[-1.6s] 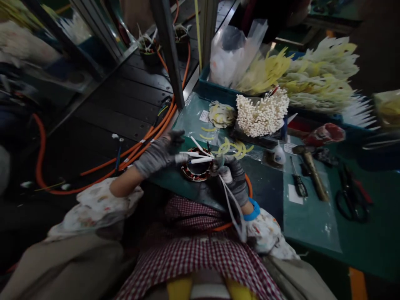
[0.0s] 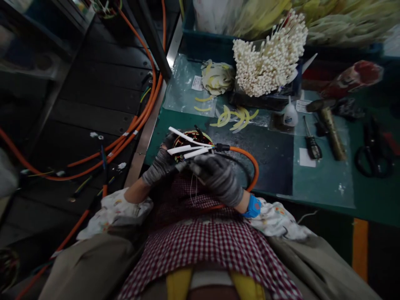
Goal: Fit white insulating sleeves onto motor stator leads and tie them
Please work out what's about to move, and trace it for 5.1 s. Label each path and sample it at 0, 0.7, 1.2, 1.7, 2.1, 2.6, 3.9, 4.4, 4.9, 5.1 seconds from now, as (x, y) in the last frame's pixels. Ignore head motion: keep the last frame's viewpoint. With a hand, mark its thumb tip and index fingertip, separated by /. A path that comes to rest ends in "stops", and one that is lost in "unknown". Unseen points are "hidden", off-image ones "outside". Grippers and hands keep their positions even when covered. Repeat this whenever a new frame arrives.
motor stator with white sleeves and orange cable: (191, 150) (204, 155) (207, 156) (218, 150) (219, 149) (213, 149) (201, 137) (200, 138) (201, 139) (200, 142)
white tying string: (194, 183) (199, 185) (200, 184) (207, 192) (205, 193) (200, 193) (246, 121) (254, 128) (220, 146) (210, 152)
left hand: (190, 161)/(181, 131) (201, 166)/(191, 136) (210, 170)/(198, 135) (212, 162)/(211, 131) (214, 160)/(213, 131) (211, 160)/(211, 133) (186, 152)/(201, 150) (202, 157)/(205, 147) (208, 153)/(205, 151) (209, 152)/(208, 149)
right hand: (193, 164)/(189, 161) (204, 166)/(209, 140) (207, 165)/(210, 144) (221, 161)/(216, 155) (219, 160)/(225, 135) (216, 162)/(219, 135) (266, 93)/(275, 88) (300, 113)/(308, 110) unknown

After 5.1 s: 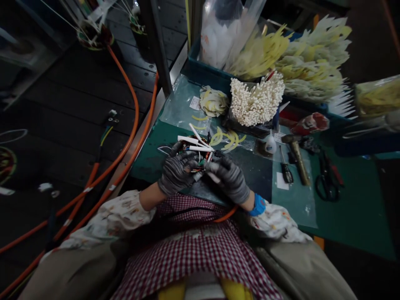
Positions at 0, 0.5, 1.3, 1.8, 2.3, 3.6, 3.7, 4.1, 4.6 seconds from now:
motor stator with white sleeves and orange cable: (194, 158) (192, 156) (194, 156) (194, 155) (192, 154) (193, 149) stops
white tying string: (203, 169) (199, 164) (200, 164) (199, 162) (203, 156) (214, 133) (213, 135) (210, 140) (207, 165)
left hand: (202, 169)/(200, 166) (202, 169)/(201, 165) (200, 167)/(198, 165) (199, 167)/(198, 166) (197, 170)/(198, 166) (192, 164)/(188, 163) stops
right hand: (204, 171)/(201, 167) (203, 155)/(199, 154) (201, 174)/(199, 172) (203, 177)/(197, 175) (205, 139)/(200, 137) (234, 105)/(232, 102) (233, 105)/(230, 103) (228, 114)/(225, 111) (233, 158)/(237, 160)

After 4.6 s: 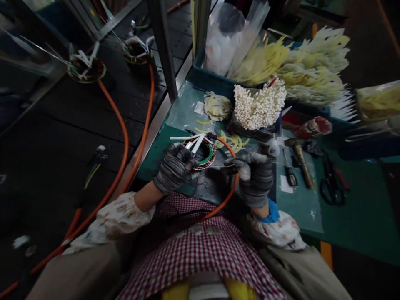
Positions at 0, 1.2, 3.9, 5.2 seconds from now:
motor stator with white sleeves and orange cable: (199, 153) (197, 155) hidden (202, 171)
white tying string: (212, 167) (198, 174) hidden (203, 198)
small white glue bottle: (273, 148) (273, 148) (274, 146) (217, 189)
right hand: (237, 161)/(241, 163) (200, 152)/(198, 155) (270, 147)/(274, 147) (207, 187)/(209, 185)

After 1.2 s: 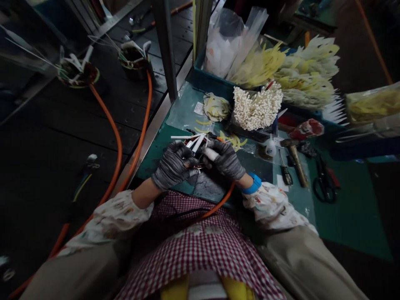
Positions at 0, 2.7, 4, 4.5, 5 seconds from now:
motor stator with white sleeves and orange cable: (197, 154) hidden (202, 170) (221, 164) (226, 158)
white tying string: (198, 172) hidden (203, 196) (217, 192) (225, 183)
small white glue bottle: (270, 148) (270, 147) (217, 187) (235, 179) (245, 170)
right hand: (201, 151)/(198, 154) (266, 147)/(271, 147) (208, 186)/(208, 184) (226, 178)/(231, 181) (234, 169)/(240, 170)

